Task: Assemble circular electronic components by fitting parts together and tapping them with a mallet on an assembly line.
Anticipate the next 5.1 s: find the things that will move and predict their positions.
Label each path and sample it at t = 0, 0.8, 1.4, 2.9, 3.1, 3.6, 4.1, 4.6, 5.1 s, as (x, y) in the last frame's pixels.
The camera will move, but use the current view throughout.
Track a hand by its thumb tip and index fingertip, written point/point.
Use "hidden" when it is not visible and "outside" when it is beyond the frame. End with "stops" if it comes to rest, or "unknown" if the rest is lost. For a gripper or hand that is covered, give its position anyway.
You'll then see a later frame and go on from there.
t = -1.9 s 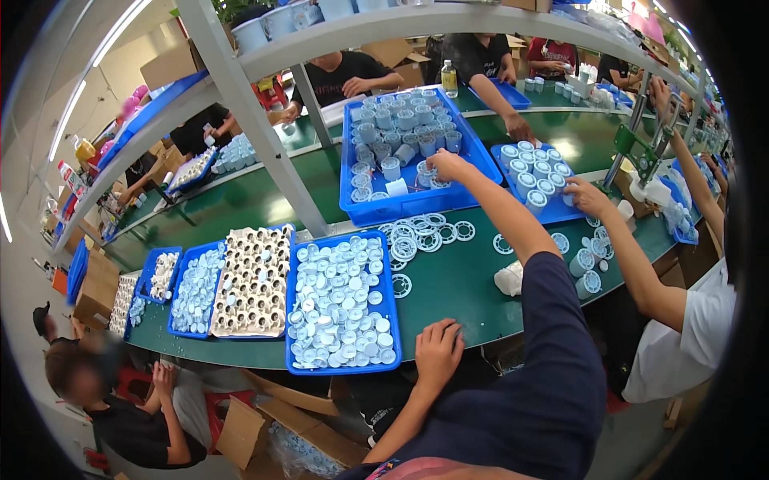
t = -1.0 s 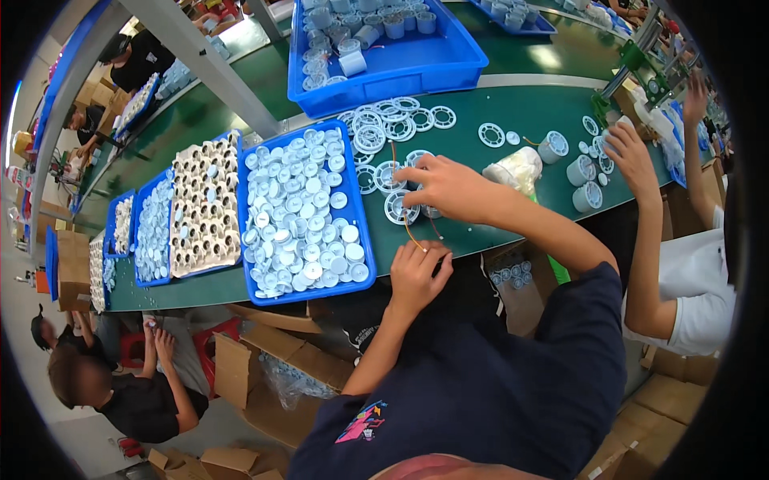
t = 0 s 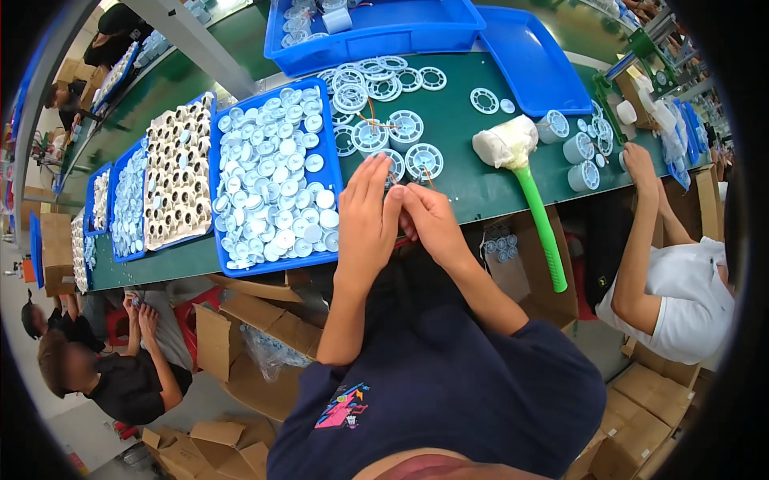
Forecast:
left hand: (396, 190)/(389, 162) (413, 202)/(405, 167) (388, 205)/(414, 170) (367, 119)/(365, 114) (361, 119)/(359, 110) (368, 130)/(366, 124) (365, 128)/(359, 128) (357, 133)/(349, 126) (393, 198)/(380, 175)
right hand: (399, 189)/(398, 216) (428, 213)/(438, 197) (403, 217)/(412, 220) (388, 152)/(393, 115) (388, 152)/(395, 115) (398, 154)/(379, 143) (403, 149)/(386, 142) (401, 152)/(385, 142) (402, 139)/(409, 110)

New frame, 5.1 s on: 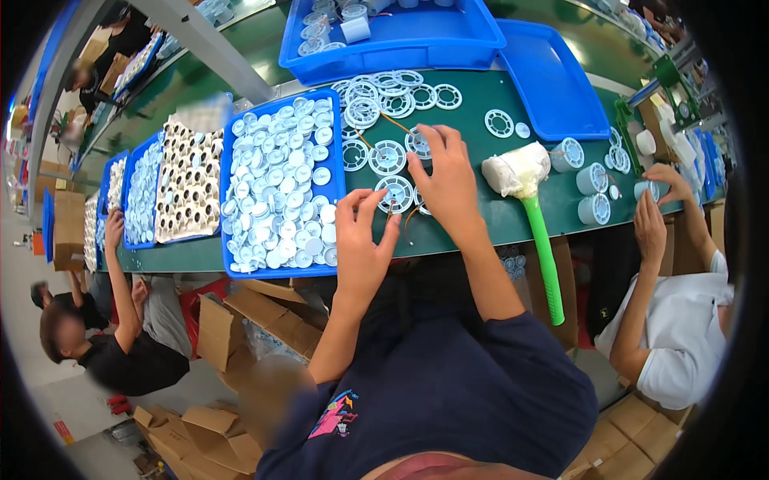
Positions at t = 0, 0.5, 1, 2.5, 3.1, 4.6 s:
left hand: (396, 217)/(384, 194) (436, 264)/(433, 248) (443, 253)/(413, 218) (409, 213)/(388, 204) (407, 201)/(385, 178) (404, 203)/(375, 170)
right hand: (410, 157)/(420, 128) (290, 200)/(281, 147) (273, 165)/(278, 150) (447, 176)/(444, 158) (455, 178)/(459, 161) (447, 185)/(448, 170)

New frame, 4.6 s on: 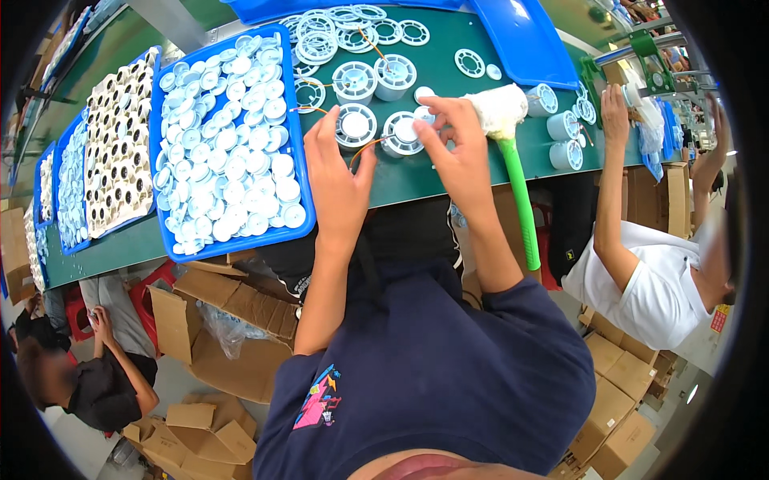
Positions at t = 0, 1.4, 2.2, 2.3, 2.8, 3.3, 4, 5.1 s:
light blue slotted plastic ring: (413, 32) (413, 32) (413, 32) (413, 32) (413, 32) (424, 41) (357, 122) (352, 130)
small pale blue round cap: hidden (430, 96) (376, 74) (359, 73) stops
right hand: (421, 124)/(422, 108) (444, 110)/(434, 95) (384, 71)/(381, 63) (360, 71)/(357, 65) (418, 35)/(422, 16) (413, 56)/(422, 30) (377, 146)/(356, 96) (364, 155)/(348, 109)

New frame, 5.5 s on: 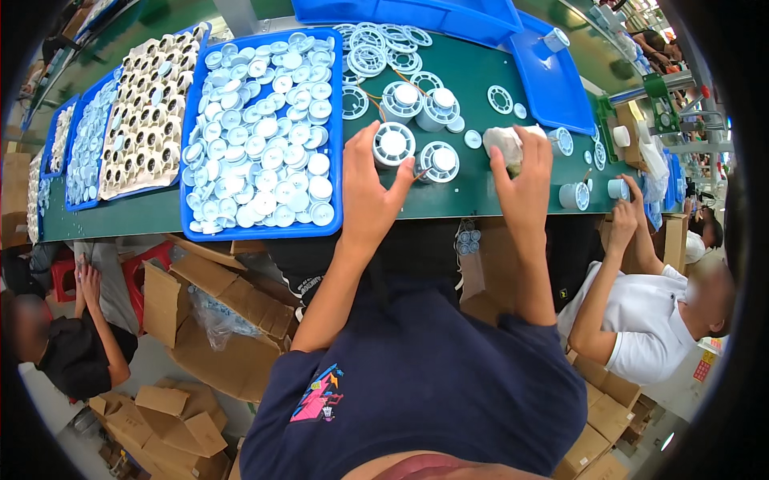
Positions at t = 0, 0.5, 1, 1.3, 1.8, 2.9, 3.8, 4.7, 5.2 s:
light blue cylindrical housing with wire: (393, 144) (396, 144) (395, 144) (395, 144) (396, 149) (388, 141) (376, 125) stops
mallet with green handle and wrapped white head: (519, 178) (537, 181) (483, 165) (475, 143) (440, 142) (467, 195) (515, 158) stops
light blue slotted plastic ring: (393, 142) (397, 142) (393, 143) (393, 143) (395, 148) (387, 139) (377, 123) stops
light blue slotted plastic ring: hidden hidden hidden hidden hidden hidden hidden (376, 49) (476, 126)
small pale blue round cap: (393, 143) (396, 141) (396, 142) (396, 142) (396, 146) (389, 137) (377, 123) stops
left hand: (408, 163)/(377, 125) (411, 163)/(378, 125) (409, 160)/(376, 124) (411, 163)/(366, 116) (413, 164)/(345, 115) (402, 165)/(362, 118) (429, 190)/(424, 153) (431, 187)/(424, 143) (426, 189)/(417, 146)
right hand: (495, 152)/(515, 127) (534, 166)/(538, 151) (478, 140)/(460, 134) (457, 106)/(443, 119) (413, 142)/(413, 103) (454, 190)/(452, 169) (407, 144)/(403, 124) (367, 62)/(375, 26) (470, 150)/(482, 108)

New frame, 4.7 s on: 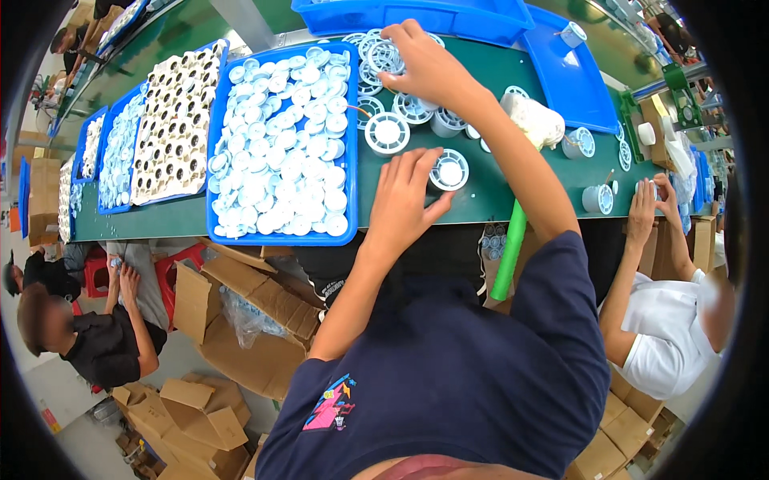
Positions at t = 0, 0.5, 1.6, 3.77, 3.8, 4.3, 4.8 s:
light blue cylindrical housing with wire: (447, 170) (441, 174) (434, 179) (438, 174) (437, 175) (422, 187) (446, 189)
mallet with green handle and wrapped white head: (529, 166) (529, 166) (529, 166) (530, 205) (536, 212) (509, 213) (514, 163)
light blue slotted plastic ring: (387, 59) (492, 131) (434, 178) (438, 173) (437, 174) (443, 181) (448, 188)
small pale blue round cap: (451, 174) (444, 178) (435, 178) (438, 174) (438, 175) (443, 181) (448, 188)
left hand: (448, 194)/(438, 150) (443, 197)/(431, 154) (436, 203)/(419, 143) (446, 197)/(429, 151) (445, 197)/(429, 151) (444, 202)/(421, 135) (454, 209)/(420, 131)
right hand: (379, 73)/(384, 36) (485, 156)/(494, 113) (439, 203)/(435, 169) (520, 216)/(524, 199) (521, 221)/(524, 201) (519, 208)/(503, 190) (512, 176)/(510, 147)

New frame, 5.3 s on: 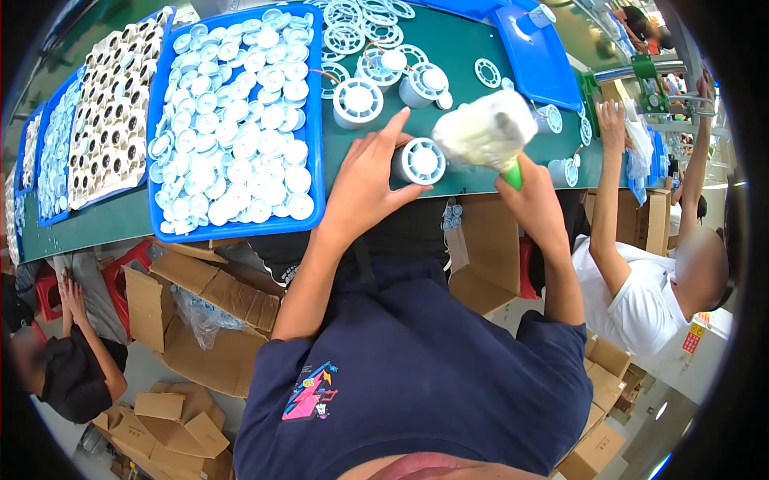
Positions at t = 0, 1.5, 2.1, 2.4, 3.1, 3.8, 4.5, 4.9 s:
light blue cylindrical housing with wire: (421, 162) (386, 117) (368, 142) stops
light blue cylindrical housing with wire: (423, 85) (423, 85) (423, 85) (423, 85) (436, 108) (443, 128) stops
mallet with green handle and wrapped white head: (507, 166) (510, 145) stops
light blue slotted plastic ring: (423, 161) (386, 116) (368, 142) stops
light blue slotted plastic ring: (487, 72) (481, 71) (479, 67) (497, 80) (463, 153) (448, 125) stops
small pale blue round cap: (423, 161) (386, 116) (368, 142) stops
small pale blue round cap: (434, 79) (434, 79) (434, 79) (434, 79) (444, 106) (446, 126) stops
left hand: (423, 188)/(407, 110) (455, 149)/(418, 99) (446, 164)/(396, 117) (447, 110)/(404, 62) (446, 126)/(428, 84) (440, 155)/(433, 107) (453, 151)/(436, 101) (459, 154)/(437, 105)
right hand: (502, 176)/(500, 160) (467, 74)/(484, 67) (464, 71)/(481, 64) (500, 74)/(495, 64) (449, 173)/(465, 145) (441, 151)/(455, 107) (444, 147)/(464, 102) (501, 161)/(524, 134)

